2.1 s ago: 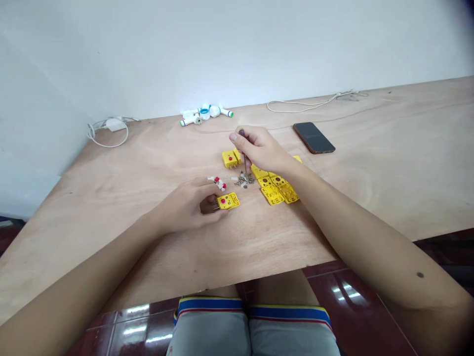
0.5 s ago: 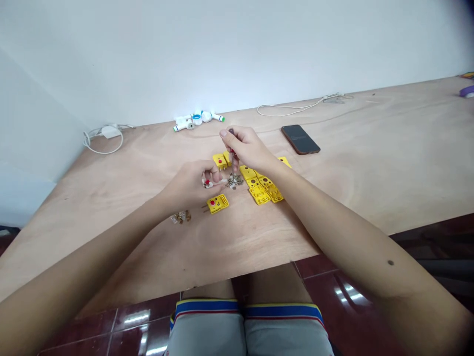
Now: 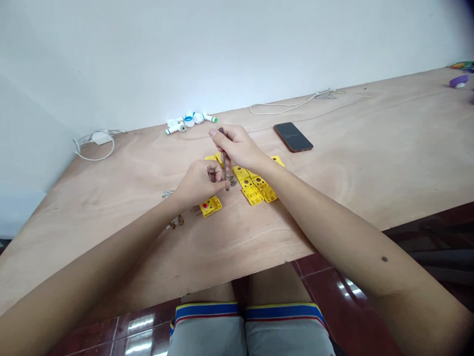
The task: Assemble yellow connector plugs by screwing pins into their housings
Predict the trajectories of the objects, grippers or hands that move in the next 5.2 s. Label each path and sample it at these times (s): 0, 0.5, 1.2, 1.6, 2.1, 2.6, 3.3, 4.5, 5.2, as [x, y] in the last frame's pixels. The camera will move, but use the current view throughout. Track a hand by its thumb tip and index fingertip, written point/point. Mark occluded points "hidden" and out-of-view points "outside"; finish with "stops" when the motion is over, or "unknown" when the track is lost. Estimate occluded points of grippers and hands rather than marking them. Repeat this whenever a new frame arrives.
small purple-handled screwdriver: [224, 151] [227, 148] [207, 155] [211, 190] [209, 195] [210, 195] [213, 172] [295, 170] [298, 189]
yellow connector cover with round hole: [211, 205] [211, 205] [211, 205] [210, 203] [211, 205] [210, 205] [198, 184] [278, 173] [273, 175]
left hand: [230, 182]/[218, 184] [227, 182]/[229, 186] [210, 217]/[189, 214] [209, 213]/[184, 214] stops
right hand: [203, 126]/[221, 143] [206, 121]/[224, 140] [186, 165]/[208, 174] [210, 213]/[210, 202] [211, 214]/[212, 204] [212, 215]/[212, 203] [206, 192]/[201, 184] [282, 173]/[283, 175] [280, 197]/[285, 191]

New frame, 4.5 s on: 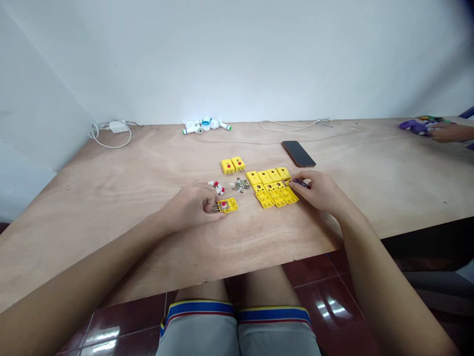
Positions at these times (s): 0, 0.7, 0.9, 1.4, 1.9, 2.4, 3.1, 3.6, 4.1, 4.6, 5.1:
small purple-handled screwdriver: [301, 183] [304, 199] [300, 201] [307, 204] [316, 164] [250, 155] [233, 185] [232, 185] stops
left hand: [223, 212]/[201, 212] [224, 212]/[201, 211] [224, 211]/[201, 211] [223, 212]/[205, 209] [225, 215]/[230, 207] [225, 217]/[224, 212] [225, 216]/[230, 208] [226, 216]/[230, 211] [224, 216]/[226, 201] [223, 216]/[226, 219] [223, 216]/[224, 219]
right hand: [290, 184]/[289, 186] [289, 204]/[292, 200] [285, 205]/[289, 205] [294, 204]/[290, 203] [330, 130]/[321, 159] [251, 112]/[261, 147] [229, 165]/[248, 177] [230, 170]/[248, 179] [218, 162]/[236, 188] [221, 169]/[225, 178] [225, 177]/[216, 175]

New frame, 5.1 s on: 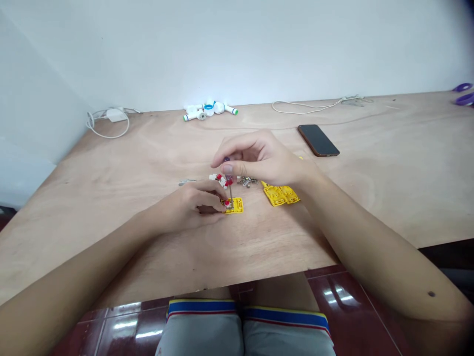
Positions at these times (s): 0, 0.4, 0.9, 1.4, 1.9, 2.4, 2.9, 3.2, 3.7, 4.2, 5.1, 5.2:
small purple-handled screwdriver: [230, 179] [230, 179] [230, 174] [232, 171] [238, 174] [239, 177] [240, 184] [238, 184] [239, 187] [241, 185] stops
right hand: [223, 173]/[214, 169] [224, 171]/[216, 168] [225, 169]/[214, 156] [221, 166]/[221, 168] [226, 165]/[220, 171] [231, 173]/[233, 180] [233, 182]/[252, 190] [233, 184]/[230, 186] [234, 187]/[232, 192] [234, 187]/[225, 183] [235, 183]/[229, 181] [234, 183]/[229, 181]

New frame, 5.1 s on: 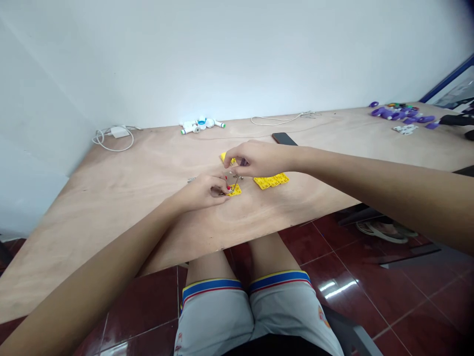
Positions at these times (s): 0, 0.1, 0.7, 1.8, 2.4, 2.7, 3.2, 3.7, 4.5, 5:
small purple-handled screwdriver: [240, 171] [240, 171] [240, 166] [238, 180] [235, 187] [236, 187] [237, 179] [239, 156] [240, 154] [242, 152]
right hand: [235, 172]/[230, 172] [235, 172]/[230, 172] [235, 166]/[234, 169] [235, 186]/[236, 191] [235, 190]/[240, 193] [236, 190]/[242, 190] [233, 184]/[239, 186] [232, 147]/[237, 156] [234, 144]/[240, 153] [232, 143]/[241, 152]

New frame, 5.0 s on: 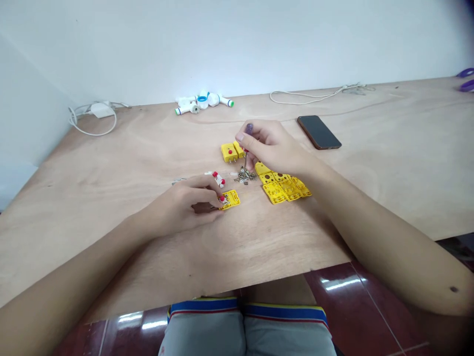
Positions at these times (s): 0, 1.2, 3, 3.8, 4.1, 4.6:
small purple-handled screwdriver: [247, 148] [254, 141] [236, 191] [236, 186] [233, 192] [234, 191]
left hand: [222, 212]/[220, 213] [220, 214]/[215, 212] [215, 212]/[209, 221] [214, 209]/[209, 220] [213, 209]/[201, 220] [214, 209]/[198, 218]
right hand: [230, 135]/[246, 147] [241, 117]/[254, 142] [228, 203]/[234, 206] [232, 209]/[223, 197] [229, 212]/[223, 205] [230, 212]/[226, 205]

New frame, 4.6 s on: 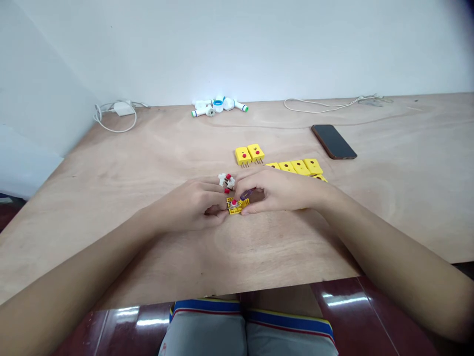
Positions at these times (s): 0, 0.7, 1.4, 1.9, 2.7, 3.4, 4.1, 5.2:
left hand: [227, 210]/[212, 218] [198, 180]/[202, 178] [201, 181]/[206, 180] [228, 201]/[228, 207] [228, 201]/[226, 207] [199, 176]/[197, 179] [199, 182]/[198, 185] [239, 203]/[238, 206]

